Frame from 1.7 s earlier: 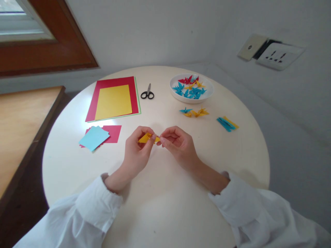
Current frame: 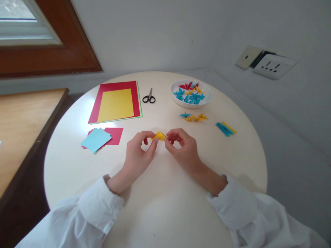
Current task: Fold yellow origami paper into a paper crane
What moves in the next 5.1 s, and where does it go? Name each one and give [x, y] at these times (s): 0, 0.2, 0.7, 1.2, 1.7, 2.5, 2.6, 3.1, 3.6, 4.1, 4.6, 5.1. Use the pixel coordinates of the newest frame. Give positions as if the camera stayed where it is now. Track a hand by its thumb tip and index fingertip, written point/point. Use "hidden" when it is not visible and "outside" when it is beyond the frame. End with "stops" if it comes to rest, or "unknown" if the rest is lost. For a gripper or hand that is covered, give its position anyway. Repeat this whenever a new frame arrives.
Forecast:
left hand: [155, 140]/[156, 138] [154, 141]/[155, 140] [161, 143]/[157, 143] [163, 142]/[157, 139] [160, 140]/[156, 138] [157, 138]/[153, 137] [156, 138]/[153, 139] [156, 140]/[155, 140] [157, 140]/[156, 139] [159, 144]/[162, 143] [158, 139]/[159, 142] [159, 141]/[160, 143]
right hand: [166, 140]/[166, 139] [166, 140]/[165, 139] [166, 137]/[164, 137] [164, 139]/[161, 139] [162, 141]/[159, 144] [163, 142]/[160, 139] [164, 139]/[164, 133] [164, 139]/[164, 142] [165, 137]/[166, 142] [166, 138]/[168, 142] [160, 141]/[166, 126] [163, 145]/[164, 135]

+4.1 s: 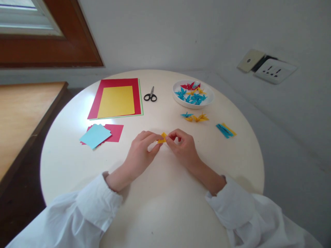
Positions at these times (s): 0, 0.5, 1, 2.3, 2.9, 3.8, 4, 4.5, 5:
left hand: [159, 143]/[163, 143] [159, 138]/[160, 141] [160, 140]/[161, 142] [165, 140]/[163, 144] stops
right hand: [167, 137]/[169, 142] [161, 140]/[168, 125] [164, 144]/[165, 134] [166, 138]/[168, 141] stops

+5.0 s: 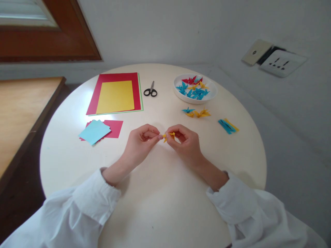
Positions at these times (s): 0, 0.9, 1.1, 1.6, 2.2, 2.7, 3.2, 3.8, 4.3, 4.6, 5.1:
folded yellow origami paper: [167, 137] [166, 138] [167, 138] [165, 134] [164, 133] [165, 134] [165, 135] [165, 135] [160, 134] stops
left hand: [165, 136]/[159, 137] [164, 135]/[160, 136] [165, 135]/[161, 135] [159, 135]/[158, 135] [161, 135]/[158, 134] [162, 137]/[158, 135] [161, 137]/[160, 138] [161, 137]/[159, 138] stops

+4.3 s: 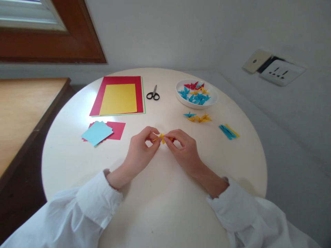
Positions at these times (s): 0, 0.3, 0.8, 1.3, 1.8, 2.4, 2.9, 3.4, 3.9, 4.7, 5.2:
folded yellow origami paper: [162, 138] [162, 138] [161, 137] [157, 138] [157, 138] [156, 139] [156, 138] [155, 138] [154, 137] [155, 138] [160, 134]
right hand: [166, 138]/[164, 139] [166, 138]/[164, 138] [167, 138]/[165, 138] [166, 141]/[165, 140] [165, 141]/[166, 142] [165, 144]/[168, 146] [164, 142]/[167, 141] [166, 139]/[168, 138] [164, 138]/[165, 142] [164, 140]/[163, 142] [167, 138]/[167, 141]

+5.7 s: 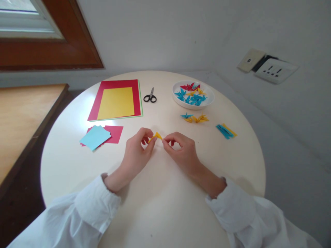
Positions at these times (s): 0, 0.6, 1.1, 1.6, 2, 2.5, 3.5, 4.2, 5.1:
folded yellow origami paper: [157, 136] [161, 137] [162, 137] [164, 133] [159, 137] [161, 136] [163, 138] [165, 142] [166, 141]
left hand: [155, 139]/[153, 138] [161, 141]/[155, 141] [163, 139]/[155, 138] [164, 140]/[155, 138] [160, 139]/[152, 135] [159, 141]/[155, 138] [157, 142]/[160, 142] [161, 141]/[161, 144] [163, 142]/[162, 143]
right hand: [165, 140]/[165, 145] [164, 138]/[162, 140] [163, 139]/[158, 140] [164, 138]/[157, 138] [165, 139]/[158, 133] [165, 137]/[166, 139] [166, 137]/[167, 137] [161, 144]/[165, 141] [164, 140]/[167, 142]

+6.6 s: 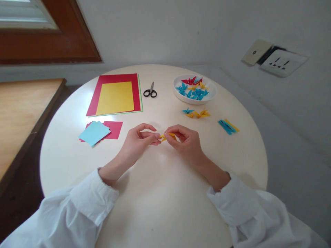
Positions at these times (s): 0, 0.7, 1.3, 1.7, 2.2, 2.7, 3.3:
folded yellow origami paper: [165, 137] [165, 137] [165, 138] [165, 137] [162, 133] [160, 134] [156, 133]

